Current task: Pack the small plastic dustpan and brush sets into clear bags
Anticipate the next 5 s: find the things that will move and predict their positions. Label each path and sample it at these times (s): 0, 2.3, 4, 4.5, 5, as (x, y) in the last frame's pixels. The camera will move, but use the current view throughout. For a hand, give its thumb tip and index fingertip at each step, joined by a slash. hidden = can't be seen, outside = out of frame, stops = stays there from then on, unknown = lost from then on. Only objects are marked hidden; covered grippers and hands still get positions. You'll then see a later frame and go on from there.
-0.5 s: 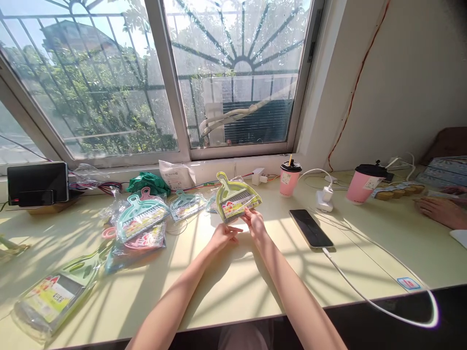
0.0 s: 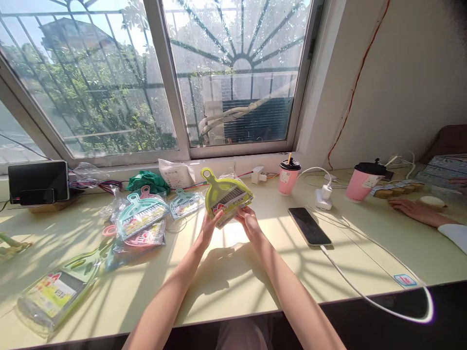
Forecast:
bagged lime green dustpan and brush set: (227, 197) (225, 206) (227, 198) (224, 201) (227, 205)
left hand: (226, 209)/(222, 204) (223, 218)/(218, 214) (215, 206)/(213, 211) (212, 207)/(202, 200) (215, 206)/(219, 206)
right hand: (232, 203)/(236, 205) (241, 202)/(244, 205) (239, 205)/(241, 206) (236, 203)/(237, 205) (239, 207)/(237, 205)

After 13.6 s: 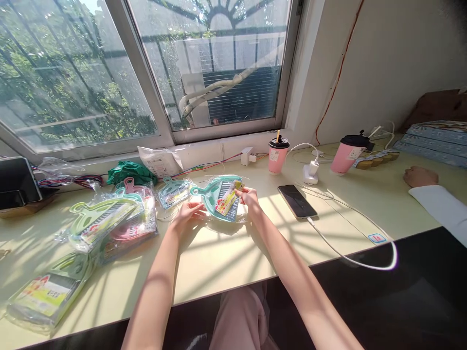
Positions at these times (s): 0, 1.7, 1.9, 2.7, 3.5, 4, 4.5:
teal dustpan: (221, 198) (222, 185) (227, 186) (229, 188) (226, 188) (209, 195) (211, 219)
small teal brush: (220, 196) (221, 185) (226, 186) (228, 187) (226, 188) (208, 195) (211, 218)
yellow printed label card: (229, 199) (222, 197) (228, 196) (230, 196) (228, 197) (213, 205) (226, 221)
clear plastic bag: (223, 202) (223, 188) (227, 188) (230, 190) (227, 191) (211, 198) (213, 223)
left hand: (208, 203)/(205, 206) (222, 205)/(224, 203) (228, 210)/(227, 212) (223, 201)/(222, 211) (202, 188)/(212, 196) (186, 193)/(190, 193) (199, 202)/(197, 204)
right hand: (231, 191)/(233, 190) (221, 188)/(226, 191) (223, 187)/(229, 192) (227, 189)/(234, 192) (225, 193)/(229, 193) unknown

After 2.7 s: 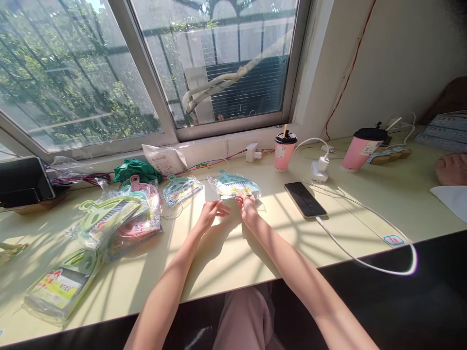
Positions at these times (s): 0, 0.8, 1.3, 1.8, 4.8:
teal dustpan: (233, 186) (230, 186) (213, 193) (215, 217) (219, 201)
small teal brush: (233, 185) (230, 186) (212, 193) (215, 216) (220, 203)
yellow printed label card: (234, 193) (232, 194) (217, 203) (230, 220) (257, 187)
clear plastic bag: (235, 188) (232, 188) (215, 196) (213, 226) (136, 225)
left hand: (227, 199)/(227, 209) (206, 186)/(217, 193) (190, 191)/(194, 191) (203, 200)/(201, 202) (207, 190)/(213, 191)

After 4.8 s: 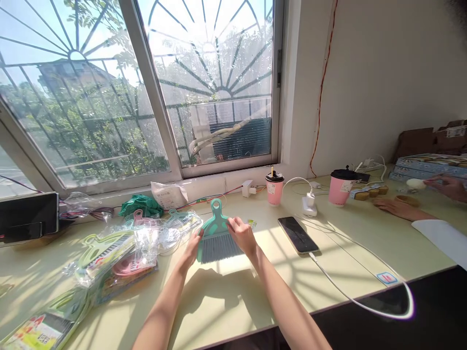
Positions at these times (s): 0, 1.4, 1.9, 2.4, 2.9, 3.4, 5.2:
teal dustpan: (217, 236) (211, 244) (210, 242) (209, 228) (222, 236) (221, 237) hidden
small teal brush: (218, 238) (246, 241) (246, 238) (224, 233) (222, 237) (221, 239) hidden
yellow printed label card: (250, 223) (250, 223) (250, 223) (250, 223) (250, 223) (250, 223) (225, 234)
left hand: (206, 224)/(211, 225) (200, 227)/(196, 236) (195, 229)/(193, 233) (200, 221)/(205, 219) (216, 229)/(214, 227) (213, 229)/(212, 233) unknown
right hand: (228, 222)/(226, 223) (252, 225)/(248, 229) (256, 224)/(253, 226) (230, 211)/(233, 216) (225, 222)/(226, 216) (221, 223)/(223, 226) (232, 227)/(239, 225)

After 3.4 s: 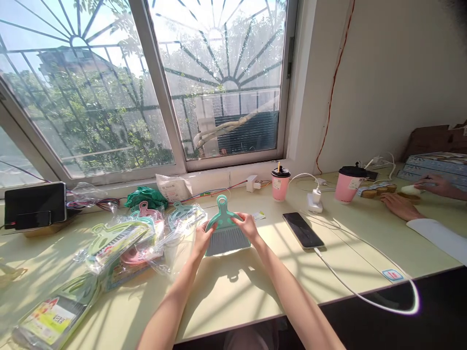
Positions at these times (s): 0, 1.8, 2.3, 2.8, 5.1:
teal dustpan: (225, 230) hidden (218, 217) (221, 218) (217, 217)
small teal brush: (226, 232) hidden (219, 216) (221, 216) (217, 215)
yellow printed label card: (258, 216) (231, 227) (226, 228) stops
right hand: (226, 216)/(228, 220) (237, 221)/(244, 220) (229, 218)/(233, 215) (229, 221)/(233, 218) (224, 217)/(227, 218)

